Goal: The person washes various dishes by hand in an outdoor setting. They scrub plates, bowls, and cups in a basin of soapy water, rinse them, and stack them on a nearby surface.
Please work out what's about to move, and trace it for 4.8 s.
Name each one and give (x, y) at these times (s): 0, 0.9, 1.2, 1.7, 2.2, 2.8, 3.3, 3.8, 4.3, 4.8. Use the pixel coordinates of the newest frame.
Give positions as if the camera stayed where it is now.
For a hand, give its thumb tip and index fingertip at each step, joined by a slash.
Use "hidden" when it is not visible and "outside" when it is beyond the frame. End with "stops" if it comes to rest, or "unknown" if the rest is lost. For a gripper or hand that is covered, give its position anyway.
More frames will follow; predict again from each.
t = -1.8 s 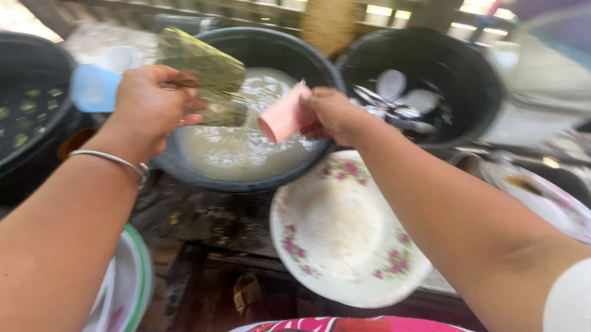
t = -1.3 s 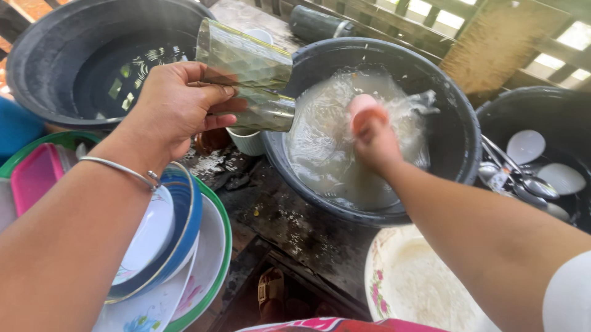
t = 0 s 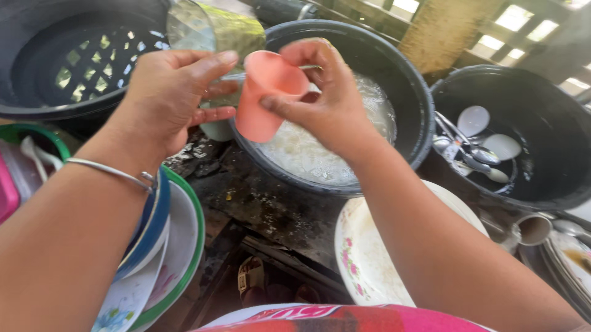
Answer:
pink plastic cup: (268, 95) (452, 95) (479, 117) (504, 120) stops
olive translucent tumbler: (217, 32) (461, 57) (458, 90) (463, 109) stops
olive translucent tumbler: (222, 90) (444, 131) (468, 153) (450, 140) stops
olive translucent tumbler: hidden hidden hidden (467, 209) (517, 155) (342, 100) (411, 90) (451, 112) (499, 139) (483, 143)
white mug: (528, 231) (528, 231) (528, 231) (528, 231) (526, 221) (522, 210) (549, 223) (553, 178) (463, 116) (399, 71)
crumpled clear plastic bag: hidden hidden outside outside outside outside outside outside (539, 269) (509, 250)
left hand: (229, 60)/(233, 65) (481, 98)/(467, 88) (500, 130)/(492, 126) (512, 141)/(500, 143) outside/(583, 151) (385, 129)/(364, 93) (451, 84)/(453, 95) (576, 218)/outside (360, 157)/(358, 140) (392, 85)/(409, 83)
right hand: (267, 103)/(288, 55) (558, 196)/(563, 192) (543, 261)/(547, 253) (487, 238)/(499, 217) outside (533, 216)/(538, 208) (565, 226)/(569, 231) outside (532, 196)/(528, 186) (564, 251)/(561, 248)

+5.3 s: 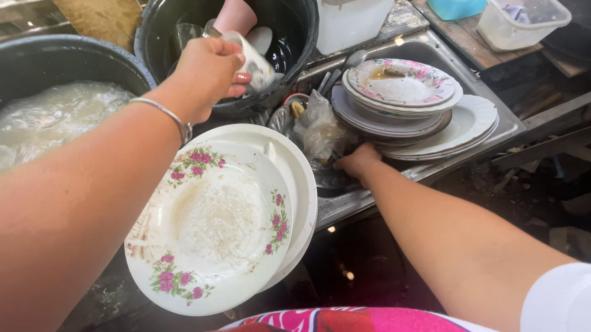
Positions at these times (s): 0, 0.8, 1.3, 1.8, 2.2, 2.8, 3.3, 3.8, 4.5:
white mug: (248, 63) (236, 89) stops
embossed metal plate: (319, 157) (341, 151) (333, 197) outside outside outside outside outside outside
metal spoon and fork: (327, 83) (347, 138) (359, 171) (271, 63) (97, 113) (105, 127) (170, 100) (243, 70) (243, 70)
left hand: (243, 56)/(240, 48) (293, 111)/(274, 118) (291, 122)/(303, 98) outside outside outside outside outside outside
right hand: (336, 166)/(360, 152) (369, 166)/(372, 166) (365, 181)/(363, 187) (291, 122)/(281, 118) (128, 128)/(124, 132) (120, 135)/(131, 140) (204, 20)/(176, 38) (22, 170)/(28, 160) outside

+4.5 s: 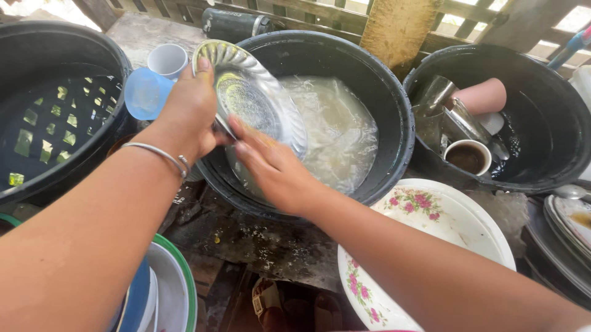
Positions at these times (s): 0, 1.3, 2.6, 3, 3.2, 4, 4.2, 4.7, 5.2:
embossed metal plate: (249, 103) (458, 120) outside (434, 278) stops
white dish with magenta flowers: (420, 263) (420, 263) (428, 250) (441, 261) (452, 268) stops
large plain white plate: (432, 256) (432, 256) (439, 254) (453, 259) (466, 267) (469, 266) (469, 266) hidden hidden
pink rose-rimmed plate: (574, 221) (574, 221) (574, 221) (574, 221) outside outside outside (416, 70) (321, 121)
white scalloped plate: hidden hidden hidden hidden outside outside outside (468, 179) (319, 133)
left hand: (206, 60)/(215, 62) (398, 118)/(387, 93) (515, 222)/(503, 207) (536, 227)/(534, 206) (564, 237)/(555, 214) outside/(584, 200) (588, 198)/(575, 182) (333, 116)/(333, 104) (214, 126)/(217, 120)
right hand: (247, 142)/(235, 122) (559, 114)/(558, 92) (534, 249)/(510, 237) outside outside outside outside (566, 96)/outside (361, 111)/(371, 82)

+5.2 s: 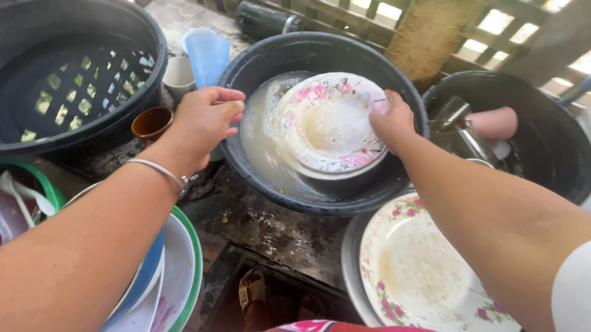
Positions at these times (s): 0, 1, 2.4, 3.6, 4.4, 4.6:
pink rose-rimmed plate: (332, 122) (314, 133) (279, 63) (293, 61) (490, 265) (481, 257)
white scalloped plate: (332, 131) (317, 146) (346, 99) (321, 79) (483, 268) (472, 261)
left hand: (241, 106)/(243, 100) (272, 125)/(262, 105) (238, 28)/(237, 48) (246, 53)/(243, 42) (456, 154)/(432, 136) (481, 164)/(460, 141)
right hand: (376, 115)/(389, 89) (348, 127)/(370, 107) (378, 70)/(392, 43) (450, 50)/(458, 39) (559, 264)/(552, 227) (543, 251)/(551, 225)

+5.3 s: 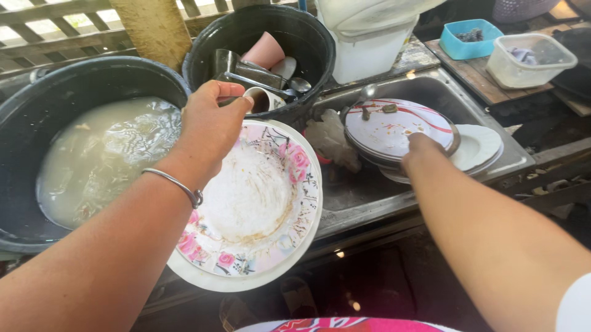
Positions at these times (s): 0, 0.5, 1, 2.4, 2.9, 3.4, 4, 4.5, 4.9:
white plate with red stripes: (399, 128) (401, 121) (446, 112) (81, 103) (50, 164) (67, 167) (85, 149) (50, 152) outside
brown glass plate: (404, 136) (405, 128) (445, 120) (124, 95) (101, 164) (119, 166) stops
left hand: (248, 100)/(240, 94) (248, 94)/(244, 87) (359, 94)/(373, 71) outside (27, 185)/(33, 189) (62, 195)/(49, 192) (80, 184)/(72, 190) (43, 162)/(40, 161) outside
right hand: (403, 132)/(426, 142) (418, 131)/(446, 133) (482, 131)/(496, 115) (145, 70)/(157, 30) (143, 133)/(156, 111) (134, 143)/(136, 112) (95, 179)/(77, 157) (138, 117)/(137, 107) (143, 154)/(165, 135)

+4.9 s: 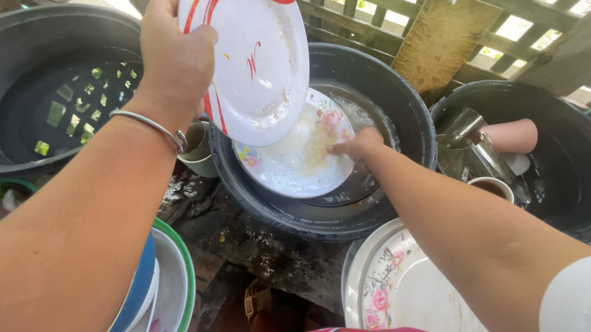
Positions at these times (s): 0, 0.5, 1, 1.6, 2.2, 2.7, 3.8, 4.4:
white plate with red stripes: (248, 63) (280, 67) (252, 54) (283, 91) (227, 99) (207, 81) hidden hidden
white plate with multicolored flowers: (294, 143) (380, 65) (336, 69) (281, 73) (225, 91) (207, 71) outside outside
brown glass plate: (319, 152) (319, 152) (319, 152) (319, 152) (304, 148) (331, 120) (585, 217) outside
left hand: (213, 33)/(201, 1) (206, 44)/(214, 44) (194, 40)/(209, 33) (220, 55)/(236, 47) (180, 100)/(135, 40) (163, 79)/outside (523, 194)/(464, 137) (377, 290)/(365, 272)
right hand: (333, 149)/(356, 141) (395, 52)/(419, 29) unknown

